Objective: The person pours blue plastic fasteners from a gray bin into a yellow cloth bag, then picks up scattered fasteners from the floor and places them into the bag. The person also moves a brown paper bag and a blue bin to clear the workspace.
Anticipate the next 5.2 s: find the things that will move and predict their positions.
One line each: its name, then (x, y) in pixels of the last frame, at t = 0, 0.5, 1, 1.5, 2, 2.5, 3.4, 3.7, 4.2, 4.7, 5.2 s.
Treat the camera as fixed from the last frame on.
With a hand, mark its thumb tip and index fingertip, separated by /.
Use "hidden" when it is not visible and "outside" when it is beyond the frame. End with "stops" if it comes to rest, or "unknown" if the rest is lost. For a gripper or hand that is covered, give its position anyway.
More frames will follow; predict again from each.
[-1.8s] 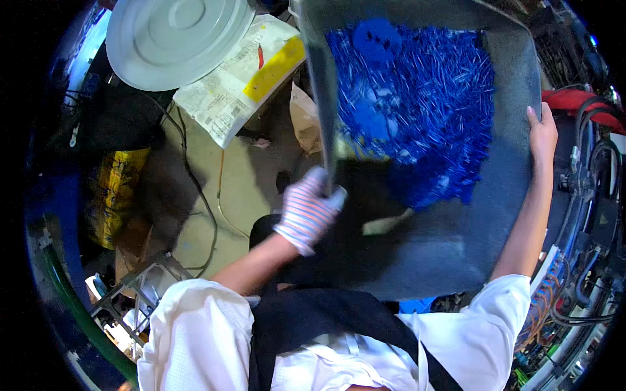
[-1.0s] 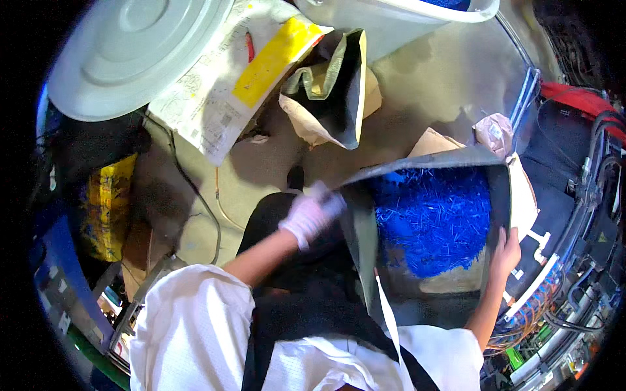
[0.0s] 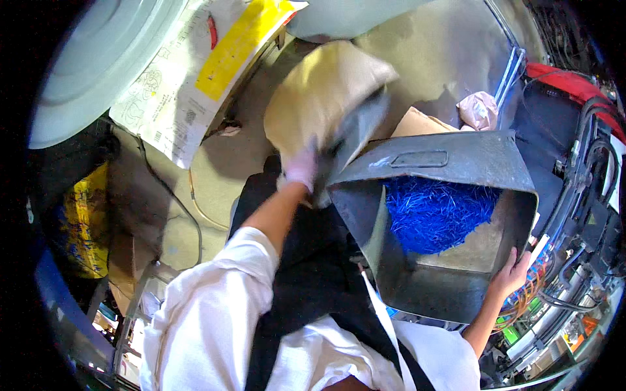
gray bin: (445, 227) (447, 235) (427, 231) (409, 222) (398, 223) (396, 216) (409, 212) (383, 170) (339, 166) (272, 196) (224, 169)
yellow cloth bag: (325, 108) (325, 116) (339, 121) (322, 113) (315, 108) (304, 104) (297, 90) (266, 105) (231, 152) (274, 196) (315, 235)
pile of blue plastic fasteners: (438, 213) (429, 240) (417, 233) (402, 225) (390, 196) (389, 189) (379, 178) (353, 151) (313, 162) (277, 173) (246, 184)
left hand: (311, 156)/(310, 141) (319, 163)/(309, 150) (350, 173)/(348, 170) (299, 182)/(298, 174) (308, 183)/(296, 162) (301, 167)/(286, 154) (285, 159)/(279, 147) (262, 151)/(255, 147) (287, 244)/(277, 243) (285, 265)/(276, 262) (286, 233)/(289, 235)
right hand: (516, 250)/(517, 256) (506, 291)/(516, 288) (500, 301)/(515, 296) (497, 248)/(500, 247) (493, 196)/(501, 196) (471, 185)/(481, 188) unknown

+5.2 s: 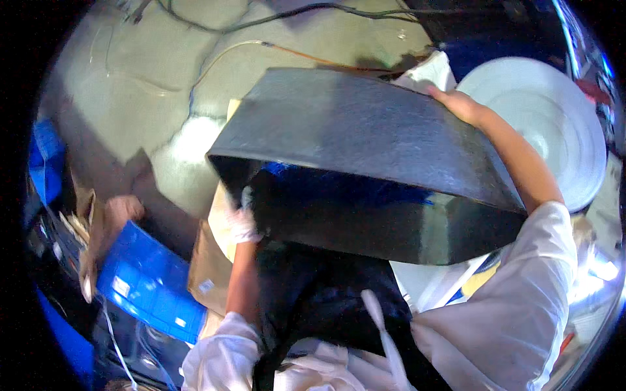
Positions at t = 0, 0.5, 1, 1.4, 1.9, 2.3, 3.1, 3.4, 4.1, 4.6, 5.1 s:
gray bin: (367, 171) (381, 169) (328, 179) (333, 181) (326, 181) (292, 158) (321, 174) (337, 175) (338, 176) (341, 177) (343, 178)
yellow cloth bag: (223, 210) (240, 174) (234, 181) (212, 193) (207, 161) (210, 136) (179, 195) (129, 236) (186, 108) (191, 117) (206, 106)
pile of blue plastic fasteners: (342, 186) (352, 157) (315, 177) (313, 178) (315, 176) (295, 172) (314, 167) (328, 161) (315, 159) stops
left hand: (247, 192)/(235, 190) (277, 172)/(268, 169) (270, 178)/(259, 171) (232, 213)/(206, 205) (149, 184)/(160, 199) (172, 123)/(141, 130) (156, 229)/(151, 224) (140, 265)/(141, 253) (171, 124)/(173, 107) (200, 130)/(213, 120) (241, 107)/(226, 107)
right hand: (429, 89)/(436, 107) (417, 67)/(411, 48) (241, 91)/(257, 112) (251, 63)/(266, 90) (260, 60)/(277, 87) (259, 64)/(281, 89) (266, 80)/(270, 95) (262, 83)/(269, 99) (253, 93)/(239, 85) (256, 93)/(261, 103) (247, 110)/(246, 113)

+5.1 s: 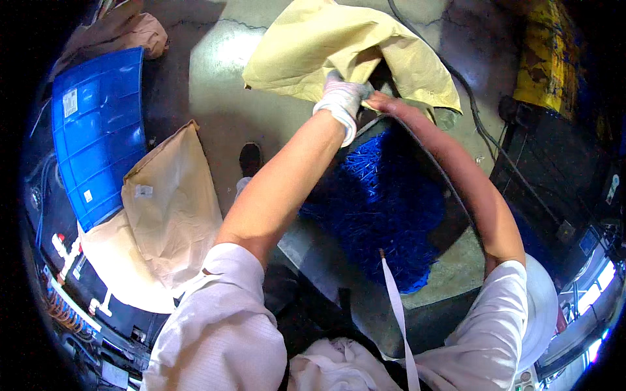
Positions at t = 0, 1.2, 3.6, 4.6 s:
gray bin: (391, 239) (394, 236) (376, 238) (410, 255)
yellow cloth bag: (347, 54) (320, 85) (299, 119) (296, 135)
pile of blue plastic fasteners: (381, 207) (385, 210) (364, 221) (393, 233)
left hand: (366, 91)/(351, 73) (272, 132)/(278, 126) (267, 212)/(265, 205) (315, 239)/(298, 227)
right hand: (382, 107)/(369, 103) (430, 133)/(423, 136) (416, 133)/(410, 124) (472, 157)/(471, 141)

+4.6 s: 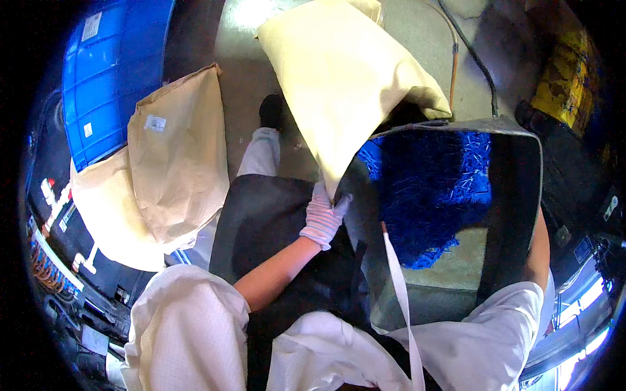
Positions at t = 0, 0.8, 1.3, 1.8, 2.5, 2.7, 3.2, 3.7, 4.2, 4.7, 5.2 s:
gray bin: (440, 220) (447, 219) (453, 223) (475, 206) (464, 229) (467, 228) (463, 219) (458, 221) (446, 204) (424, 191) (415, 199)
yellow cloth bag: (342, 83) (347, 78) (350, 70) (353, 52) (399, 66) (407, 69) (412, 80) (425, 98) (417, 91) (385, 75) (362, 82)
pile of blue plastic fasteners: (425, 195) (425, 194) (423, 194) (452, 164) (447, 193) (447, 195) (453, 188) (444, 201) (432, 183) (416, 165) (409, 174)
left hand: (344, 193)/(327, 178) (339, 185)/(324, 157) (347, 175)/(345, 146) (338, 176)/(336, 168) (364, 183)/(365, 149) (371, 185)/(373, 150) (384, 187)/(376, 149) (334, 187)/(320, 176) (321, 159)/(305, 147) (300, 150)/(300, 138) (317, 174)/(313, 156)
right hand: (502, 140)/(501, 126) (398, 100)/(390, 73) (420, 67)/(429, 59) (337, 106)/(331, 102) (500, 128)/(509, 124) (508, 112)/(509, 103) (523, 82)/(524, 81) (524, 125)/(516, 113) (501, 103)/(496, 85) (454, 81)/(450, 73) (436, 72)/(428, 66)

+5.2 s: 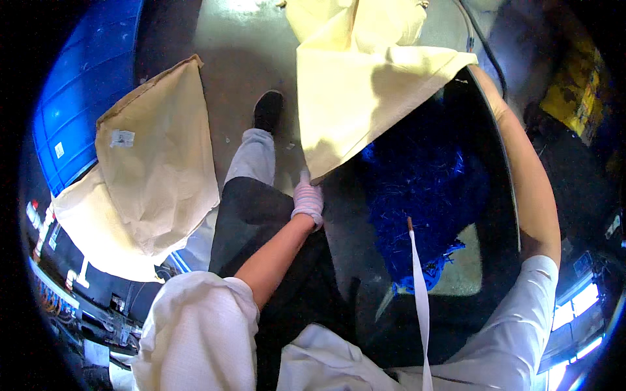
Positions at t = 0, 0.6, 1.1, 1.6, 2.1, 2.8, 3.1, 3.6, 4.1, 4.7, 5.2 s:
gray bin: (425, 220) (449, 241) (448, 245) (461, 227) (419, 210) (418, 208) (422, 214) (427, 213) (433, 216) (428, 236) (429, 242)
yellow cloth bag: (367, 78) (394, 70) (387, 74) (380, 31) (363, 36) (366, 62) (369, 65) (385, 47) (388, 62) (367, 59) (381, 65)
pile of blue plastic fasteners: (421, 191) (435, 193) (442, 186) (445, 153) (409, 148) (412, 157) (412, 162) (406, 141) (418, 156) (425, 154) (439, 160)
left hand: (313, 185)/(307, 164) (355, 185)/(351, 171) (353, 188)/(348, 170) (337, 147)/(338, 131) (309, 141)/(306, 111) (332, 158)/(333, 145) (314, 156)/(311, 142) (299, 122)/(294, 118) (316, 144)/(326, 145) (296, 172)/(292, 162) (330, 172)/(326, 163)
right hand: (457, 72)/(447, 63) (509, 77)/(498, 78) (509, 81)/(500, 79) (534, 29)/(528, 22) (484, 51)/(478, 50) (483, 77)/(477, 79) (483, 81)/(476, 82) (485, 74)/(482, 67) (502, 63)/(494, 61) (489, 57)/(485, 64) (510, 86)/(508, 92)

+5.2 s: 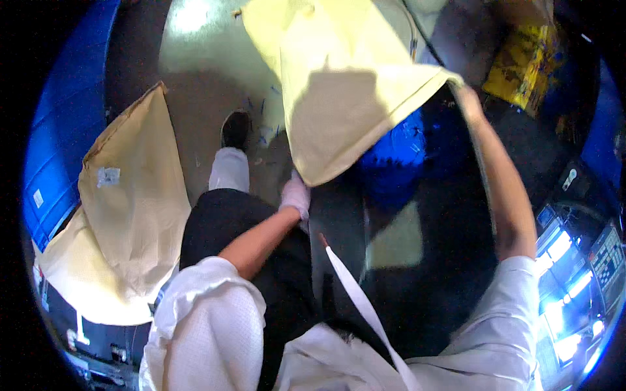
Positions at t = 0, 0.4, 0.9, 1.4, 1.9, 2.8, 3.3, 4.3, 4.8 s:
gray bin: (401, 225) (390, 227) (393, 220) (423, 226) (418, 215) (418, 218) (430, 216) (423, 215) (417, 217)
yellow cloth bag: (337, 83) (318, 96) (316, 97) (340, 78) (339, 70) (333, 77) (334, 76) (324, 78) (325, 78)
pile of blue plastic fasteners: (396, 156) (367, 156) (364, 151) (406, 137) (398, 122) (384, 132) hidden hidden (386, 134)
left hand: (301, 183)/(296, 176) (290, 194)/(291, 189) (303, 194)/(303, 187) (318, 184)/(315, 173) (313, 187)/(315, 177) (312, 184)/(312, 176) (337, 181)/(334, 176) (327, 181)/(330, 172) (320, 188)/(322, 177)
right hand: (450, 86)/(449, 90) (442, 81)/(435, 82) (443, 74)/(445, 75) (458, 59)/(457, 64) (455, 57)/(458, 61) (451, 56)/(452, 56) (458, 59)/(461, 61) (441, 41)/(439, 38) (476, 94)/(454, 92)

